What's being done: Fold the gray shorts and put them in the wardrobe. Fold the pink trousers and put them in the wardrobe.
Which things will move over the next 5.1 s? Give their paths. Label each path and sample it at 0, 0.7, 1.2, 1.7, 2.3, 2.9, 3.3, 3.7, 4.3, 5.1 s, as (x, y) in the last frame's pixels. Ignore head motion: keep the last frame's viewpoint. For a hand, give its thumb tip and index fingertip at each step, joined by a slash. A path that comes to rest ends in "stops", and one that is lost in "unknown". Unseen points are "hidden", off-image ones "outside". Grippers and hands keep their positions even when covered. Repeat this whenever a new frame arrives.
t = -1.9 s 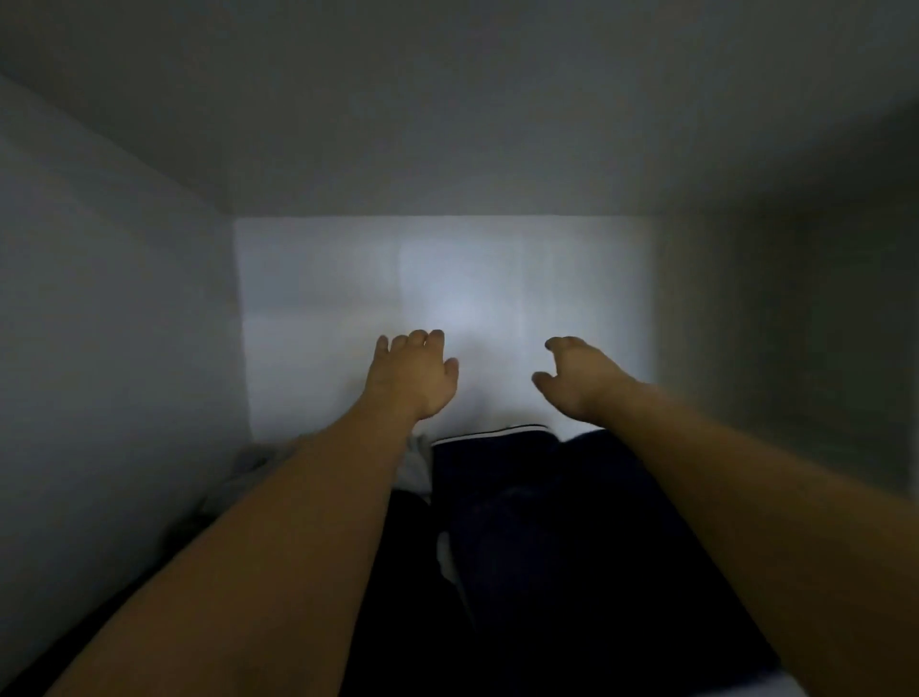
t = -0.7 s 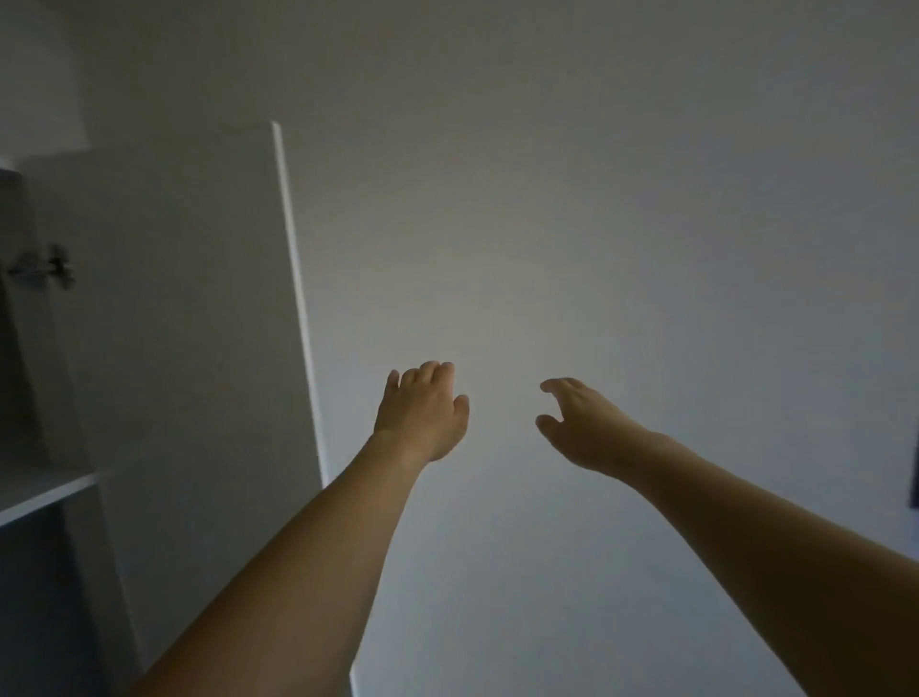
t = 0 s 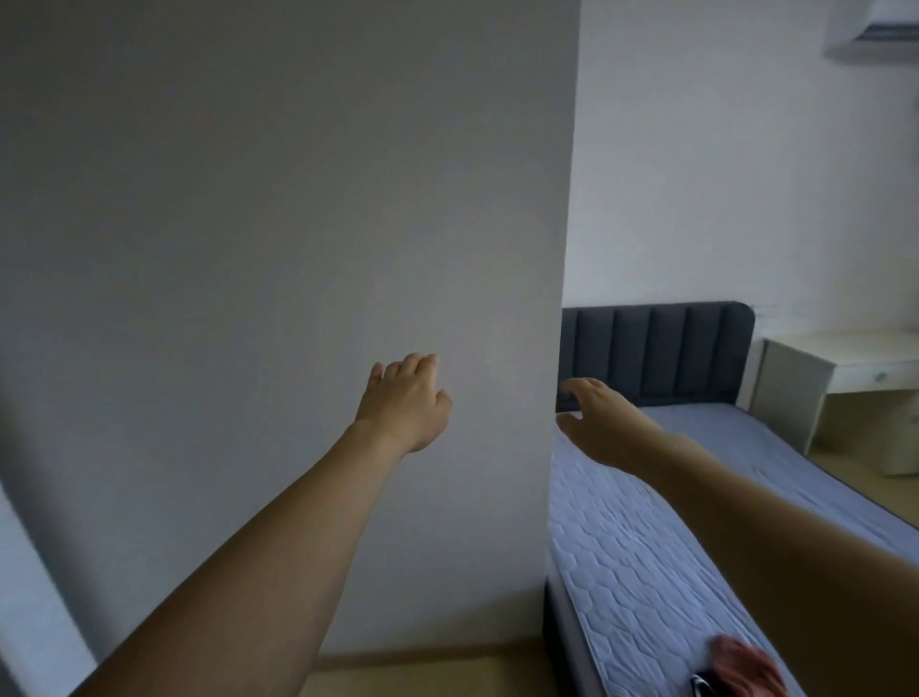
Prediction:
pink velour trousers: (747, 671) (747, 671) (747, 671) (747, 671) outside outside outside outside outside outside
left hand: (442, 386)/(432, 353) (792, 482)/(759, 450) (795, 619)/(748, 594) outside outside outside outside outside outside outside
right hand: (557, 412)/(563, 379) (911, 512)/(890, 480) (888, 607)/(858, 585) outside outside outside outside outside outside outside

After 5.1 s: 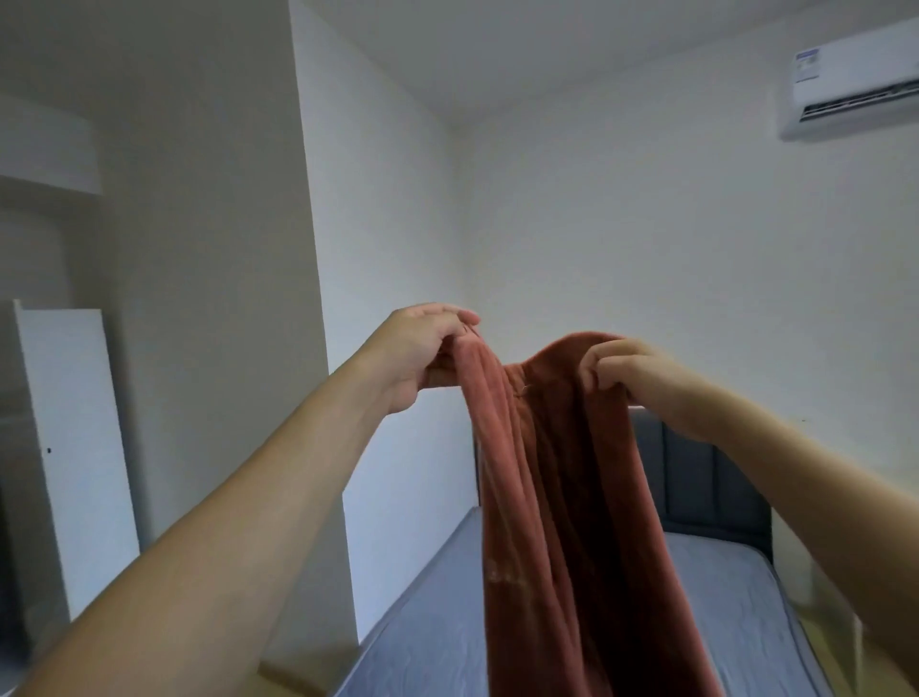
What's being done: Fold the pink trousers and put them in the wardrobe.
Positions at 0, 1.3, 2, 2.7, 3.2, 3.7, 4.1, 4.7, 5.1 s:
pink velour trousers: (574, 539) (665, 606) outside (551, 675) outside outside outside outside outside
left hand: (460, 340)/(480, 326) (600, 400)/(576, 414) (500, 551)/(488, 518) (533, 516)/(549, 528) outside outside outside outside outside
right hand: (594, 381)/(587, 391) (628, 413)/(611, 419) (515, 484)/(507, 478) (599, 563)/(614, 553) outside outside outside outside outside

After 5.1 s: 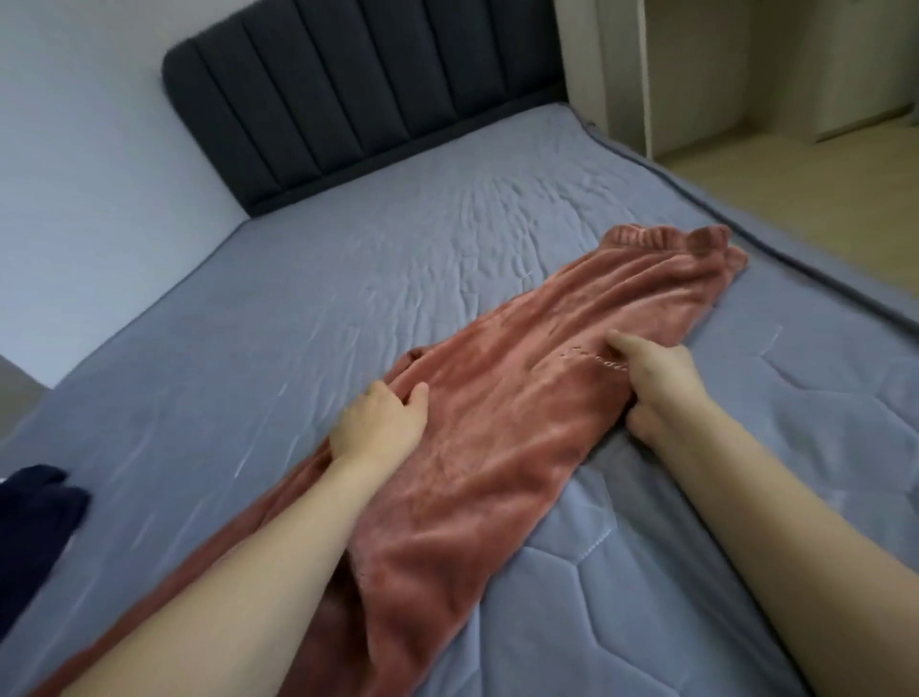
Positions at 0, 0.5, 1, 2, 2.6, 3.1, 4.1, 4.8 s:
pink velour trousers: (459, 460) (475, 412) (392, 487) (277, 567) (233, 607) (228, 586) (140, 668) (403, 463)
left hand: (421, 387)/(378, 398) (418, 340)/(393, 357) (326, 484)/(285, 499) (99, 661)/outside outside outside outside (349, 348)/(375, 342)
right hand: (601, 330)/(624, 333) (612, 336)/(634, 349) (590, 348)/(657, 344) (290, 571)/(329, 575) outside outside outside (417, 356)/(418, 335)

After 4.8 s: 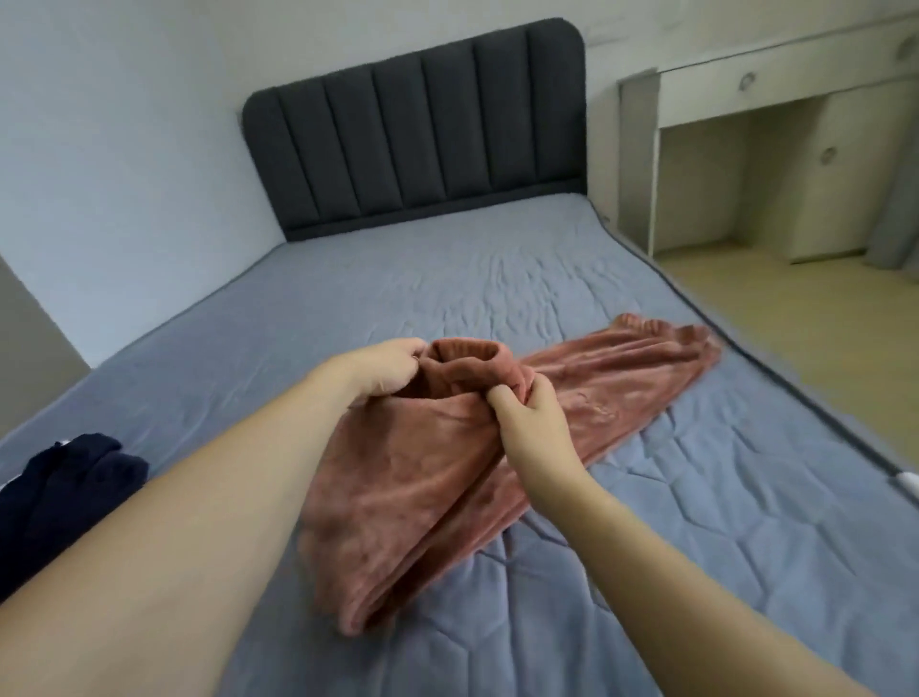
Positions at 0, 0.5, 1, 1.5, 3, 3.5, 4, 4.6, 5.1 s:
pink velour trousers: (459, 467) (567, 424) (526, 425) (471, 457) (511, 451) (488, 430) hidden hidden hidden
left hand: (423, 376)/(439, 375) (610, 343)/(599, 357) (478, 394)/(461, 420) (362, 457)/(356, 471) (472, 388)/(451, 408) (434, 360)/(431, 382) unknown
right hand: (492, 389)/(493, 374) (683, 365)/(697, 361) (562, 396)/(559, 381) (459, 563)/(462, 537) (562, 391)/(577, 402) (515, 330)/(519, 355) unknown

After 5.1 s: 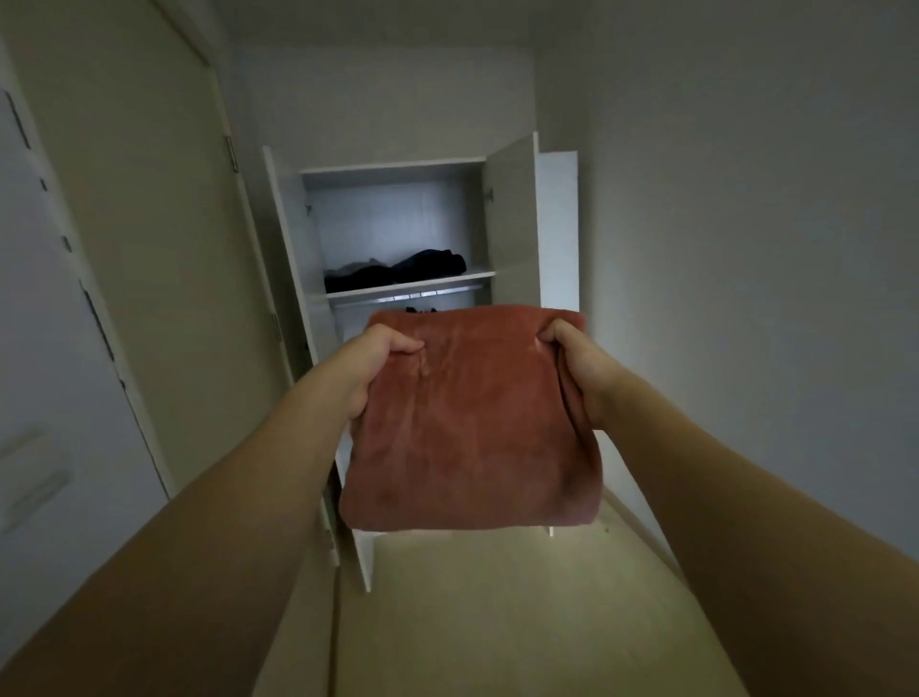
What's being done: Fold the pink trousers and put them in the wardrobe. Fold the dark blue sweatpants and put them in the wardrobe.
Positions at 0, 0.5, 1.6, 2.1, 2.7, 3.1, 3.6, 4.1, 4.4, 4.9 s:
pink velour trousers: (474, 421) (409, 316) (405, 226) (413, 265) (409, 247) (409, 247) hidden hidden hidden hidden
left hand: (422, 351)/(431, 360) (388, 292)/(395, 298) (391, 214)/(392, 215) (399, 257)/(396, 261) (395, 233)/(391, 232) (452, 224)/(450, 217) (509, 234)/(510, 221) (584, 262)/(593, 241) (662, 312)/(680, 289) outside
right hand: (541, 337)/(515, 349) (444, 287)/(433, 294) (416, 207)/(419, 215) (424, 252)/(427, 255) (434, 221)/(445, 219) (471, 223)/(479, 216) (519, 231)/(526, 216) (592, 273)/(611, 248) (699, 354)/(742, 328) outside

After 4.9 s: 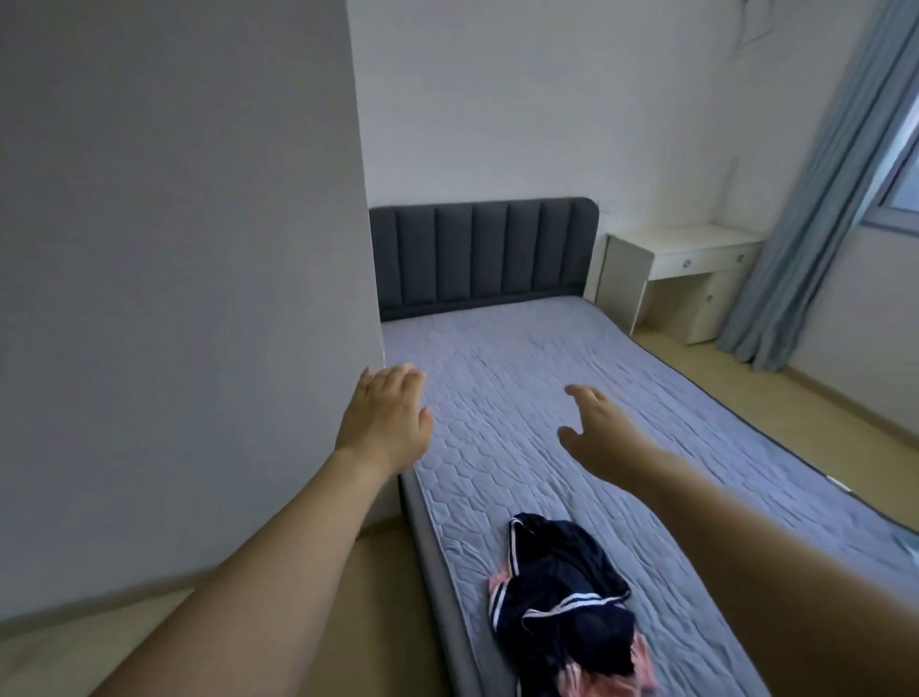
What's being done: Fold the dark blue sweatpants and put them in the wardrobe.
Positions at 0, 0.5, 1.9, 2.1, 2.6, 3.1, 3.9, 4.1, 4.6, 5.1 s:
dark blue sweatpants with white stripes: (563, 596) (563, 596) (648, 488) (701, 393) outside outside outside outside outside outside
left hand: (427, 401)/(420, 364) (552, 451)/(544, 438) (612, 451)/(614, 461) (661, 317)/(664, 329) outside outside outside outside outside outside
right hand: (559, 425)/(570, 382) (663, 463)/(646, 438) (630, 444)/(627, 427) (674, 332)/(674, 314) outside outside outside outside outside outside

